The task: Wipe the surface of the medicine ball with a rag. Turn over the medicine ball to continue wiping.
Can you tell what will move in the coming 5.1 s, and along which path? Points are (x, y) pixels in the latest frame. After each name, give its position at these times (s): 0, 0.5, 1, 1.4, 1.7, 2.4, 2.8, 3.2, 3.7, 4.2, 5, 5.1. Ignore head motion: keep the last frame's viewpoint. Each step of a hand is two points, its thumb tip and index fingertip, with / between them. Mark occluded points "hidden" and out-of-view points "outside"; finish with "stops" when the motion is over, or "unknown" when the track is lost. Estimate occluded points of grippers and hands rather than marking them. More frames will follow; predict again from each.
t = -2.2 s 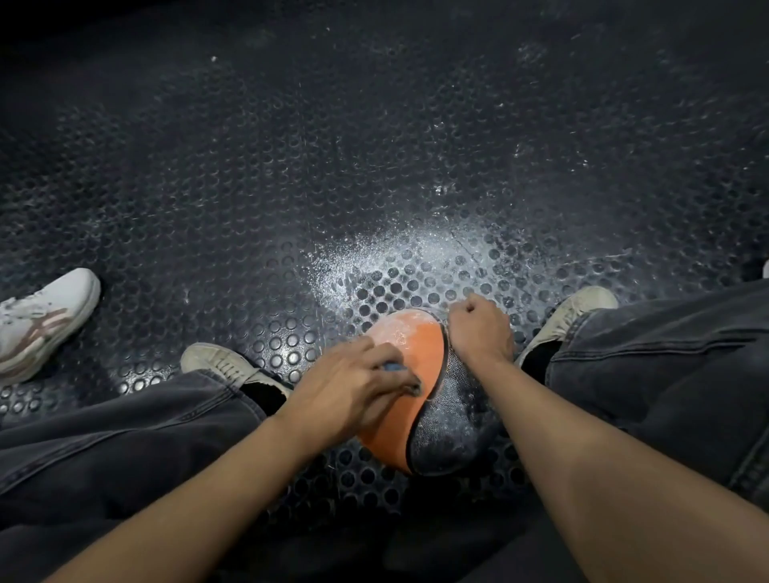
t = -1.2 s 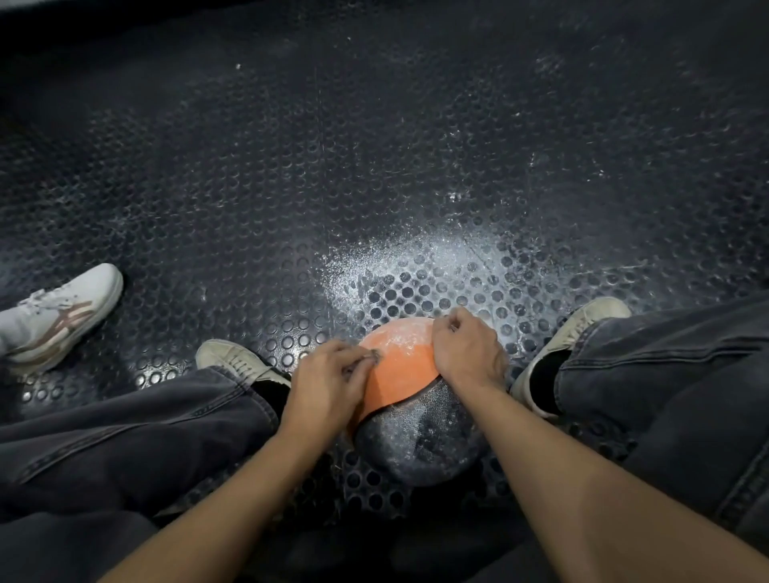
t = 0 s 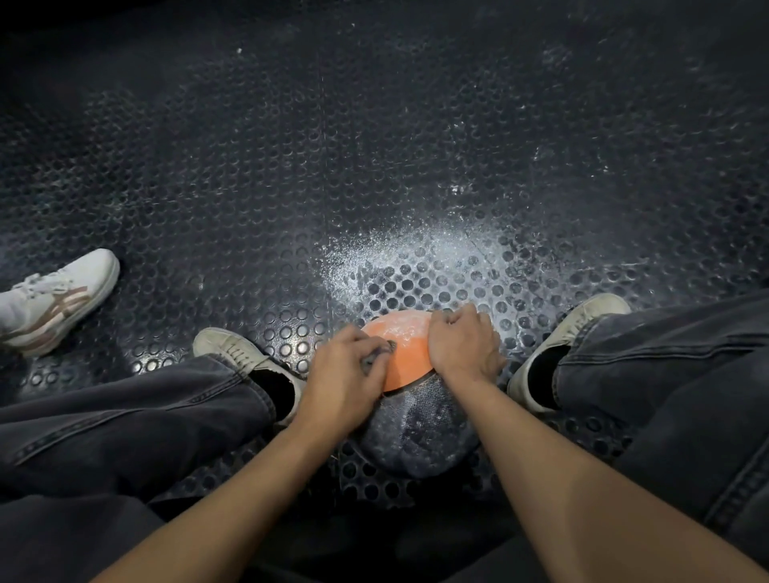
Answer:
orange and black medicine ball: (416, 393) (406, 395) (415, 395) (413, 395) (413, 407) (414, 380) (431, 361) (429, 362) (420, 366) stops
gray-blue rag: (380, 350) (354, 328) (375, 344) (336, 343) (337, 375) (354, 321) (385, 326) (385, 319) (380, 303) (377, 336) (379, 308) (385, 328)
left hand: (383, 345)/(385, 333) (360, 320)/(362, 319) (380, 337)/(383, 329) (349, 332)/(355, 332) (338, 338)/(352, 344) (359, 313)/(360, 312) (393, 322)/(392, 327) (397, 312)/(398, 306) (389, 298)/(392, 296) (384, 336)/(392, 325) (382, 302)/(389, 295) (391, 326)/(400, 318)
right hand: (440, 310)/(454, 318) (436, 311)/(453, 314) (443, 312)/(451, 320) (440, 311)/(447, 323) (450, 327)/(452, 361) (407, 311)/(412, 301) (432, 279)/(432, 278) (429, 275)/(432, 273) (423, 282)/(425, 285) (421, 280)/(424, 286) stops

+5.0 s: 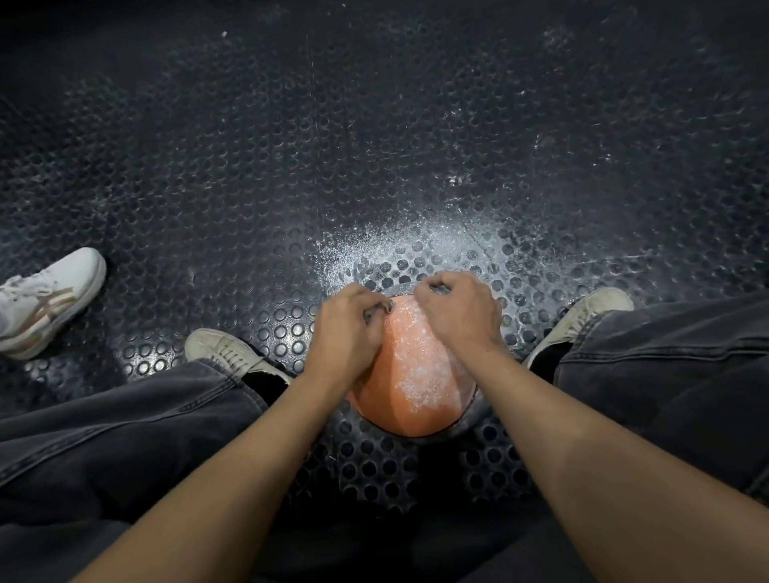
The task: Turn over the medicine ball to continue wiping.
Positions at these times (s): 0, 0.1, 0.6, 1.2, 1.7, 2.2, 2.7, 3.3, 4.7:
gray-blue rag: (376, 310) (382, 331) (398, 347) (402, 328) (368, 313) (407, 308) (392, 307) (417, 313) (396, 295)
left hand: (379, 303)/(386, 296) (389, 330)/(398, 320) (396, 349)/(409, 343) (405, 326)/(417, 319) (375, 308)/(383, 300) (404, 305)/(418, 302) (390, 306)/(404, 303) (412, 301)/(426, 304) (401, 287)/(403, 283)
right hand: (418, 280)/(418, 291) (421, 281)/(422, 291) (424, 283)/(424, 297) (436, 282)/(436, 297) (433, 287)/(435, 304) (446, 278)/(433, 276) (449, 278)/(434, 270) (464, 301)/(442, 292) (437, 278)/(427, 288)

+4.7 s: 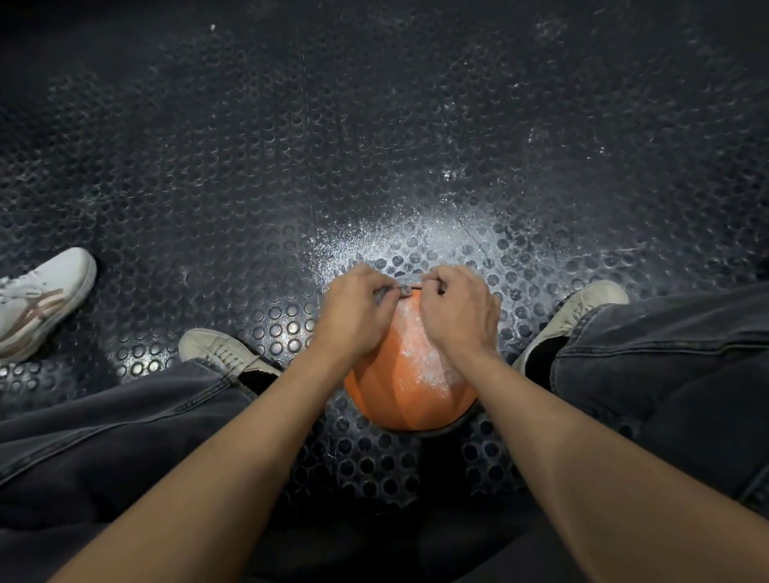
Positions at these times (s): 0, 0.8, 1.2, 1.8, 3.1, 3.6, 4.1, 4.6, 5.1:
orange and black medicine ball: (415, 363) (421, 361) (420, 361) (415, 365) (428, 364) (429, 359) (427, 354) stops
gray-blue rag: (392, 292) (395, 319) (396, 334) (406, 290) (356, 328) (410, 315) (390, 290) (406, 307) (420, 347)
left hand: (397, 284)/(398, 280) (405, 312)/(404, 314) (405, 335)/(408, 328) (414, 288)/(412, 293) (361, 273)/(370, 279) (415, 323)/(421, 297) (392, 288)/(399, 287) (409, 312)/(415, 316) (417, 357)/(424, 358)
right hand: (433, 274)/(423, 284) (433, 276)/(427, 294) (433, 277)/(429, 295) (440, 275)/(424, 288) (464, 289)/(453, 300) (449, 282)/(442, 301) (442, 276)/(441, 295) (444, 275)/(444, 291) (445, 272)/(447, 291)

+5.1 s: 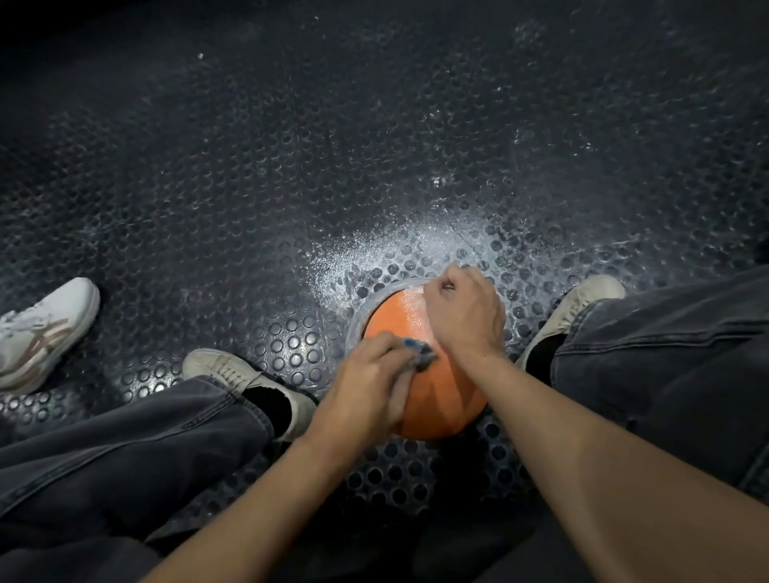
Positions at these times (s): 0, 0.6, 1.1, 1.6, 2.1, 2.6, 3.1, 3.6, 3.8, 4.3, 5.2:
orange and black medicine ball: (419, 361) (417, 365) (423, 367) (424, 367) (420, 372) (423, 372) (413, 371) (414, 370) (416, 371) (407, 372) (419, 358)
gray-blue rag: (415, 355) (395, 304) (393, 336) (386, 319) (404, 301) (386, 316) (355, 319) (376, 312) (363, 315) (311, 314) (365, 329)
left hand: (411, 364)/(420, 364) (392, 302)/(401, 297) (389, 342)/(404, 334) (389, 318)/(402, 312) (407, 299)/(416, 296) (402, 306)/(410, 302) (381, 304)/(389, 308) (403, 296)/(410, 300) (389, 296)/(399, 299) (341, 295)/(349, 298) (370, 335)/(376, 330)
right hand: (436, 278)/(439, 297) (436, 285)/(436, 299) (440, 285)/(431, 290) (442, 283)/(431, 289) (432, 286)/(423, 295) (453, 285)/(433, 287) (450, 288)/(429, 293) (450, 283)/(432, 270) (459, 283)/(440, 276) (443, 284)/(420, 279) (429, 282)/(422, 298)

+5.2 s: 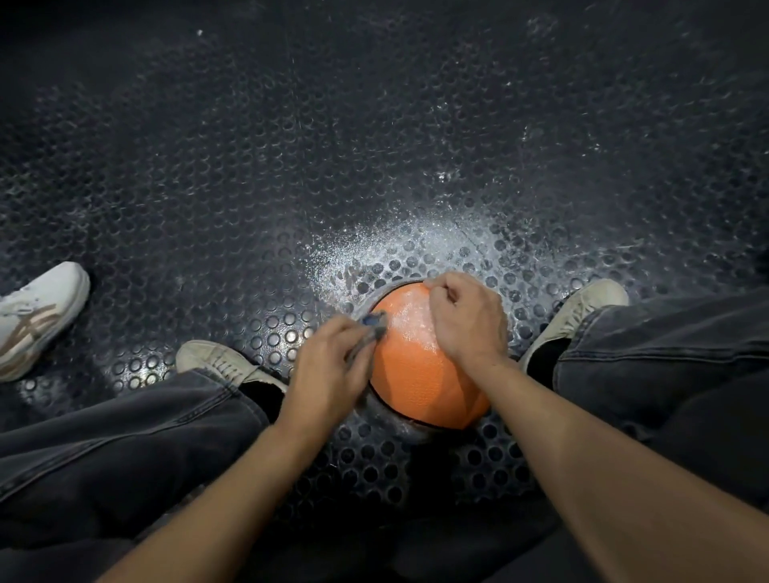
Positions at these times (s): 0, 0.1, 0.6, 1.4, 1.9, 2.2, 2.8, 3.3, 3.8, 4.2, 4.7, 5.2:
orange and black medicine ball: (422, 359) (424, 360) (416, 366) (415, 367) (415, 369) (412, 369) (421, 365) (428, 365) (420, 364) (417, 366) (407, 365) (415, 367)
gray-blue rag: (369, 329) (374, 323) (390, 290) (410, 290) (402, 297) (392, 300) (358, 333) (388, 341) (385, 296) (375, 298) (379, 345) (372, 324)
left hand: (374, 336)/(381, 330) (379, 320)/(387, 313) (393, 284)/(395, 293) (413, 284)/(422, 288) (402, 295)/(413, 297) (393, 298)/(403, 289) (370, 329)/(377, 323) (392, 344)/(399, 334) (389, 291)/(390, 293) (375, 296)/(381, 291) (379, 357)/(391, 340) (371, 328)/(381, 312)
right hand: (435, 282)/(427, 298) (424, 284)/(415, 299) (423, 290)/(410, 293) (435, 288)/(422, 290) (436, 288)/(422, 289) (433, 287)/(419, 298) (444, 283)/(436, 308) (452, 286)/(441, 308) (447, 286)/(443, 309) (437, 290)/(430, 307) (433, 291)/(423, 308) (441, 288)/(431, 306)

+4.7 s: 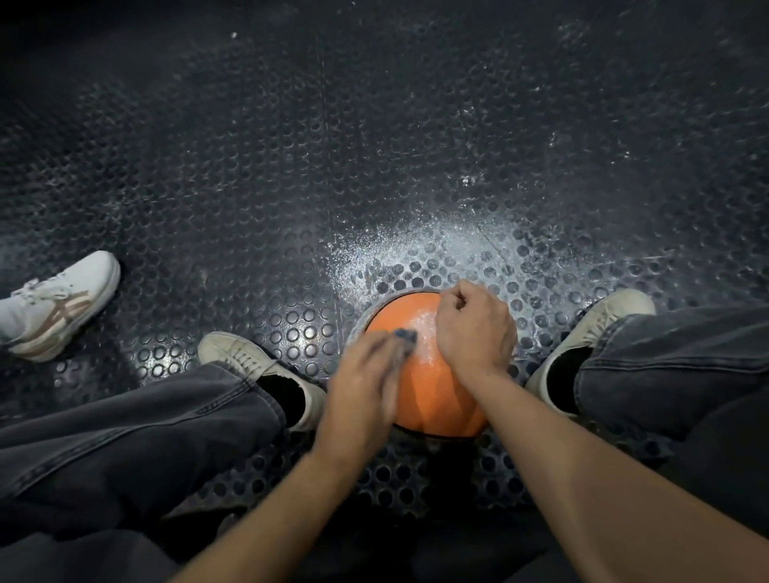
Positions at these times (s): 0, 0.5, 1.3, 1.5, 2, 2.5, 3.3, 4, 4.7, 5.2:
orange and black medicine ball: (427, 365) (434, 367) (427, 367) (430, 365) (430, 382) (427, 368) (438, 373) (429, 378) (432, 381) (433, 388)
gray-blue rag: (401, 343) (395, 322) (397, 305) (410, 351) (394, 315) (386, 310) (378, 333) (399, 320) (398, 351) (389, 370)
left hand: (401, 355)/(414, 339) (393, 326)/(404, 311) (387, 303)/(392, 312) (403, 359)/(419, 359) (392, 315)/(406, 308) (388, 304)/(399, 299) (380, 334)/(395, 324) (407, 313)/(416, 305) (402, 358)/(411, 347) (383, 315)/(386, 324)
right hand: (456, 292)/(445, 309) (464, 289)/(453, 307) (464, 295)/(457, 305) (461, 293)/(454, 308) (441, 313)/(439, 319) (456, 302)/(450, 299) (462, 296)/(454, 300) (447, 293)/(440, 301) (441, 294)/(439, 314) (448, 308)/(448, 325)

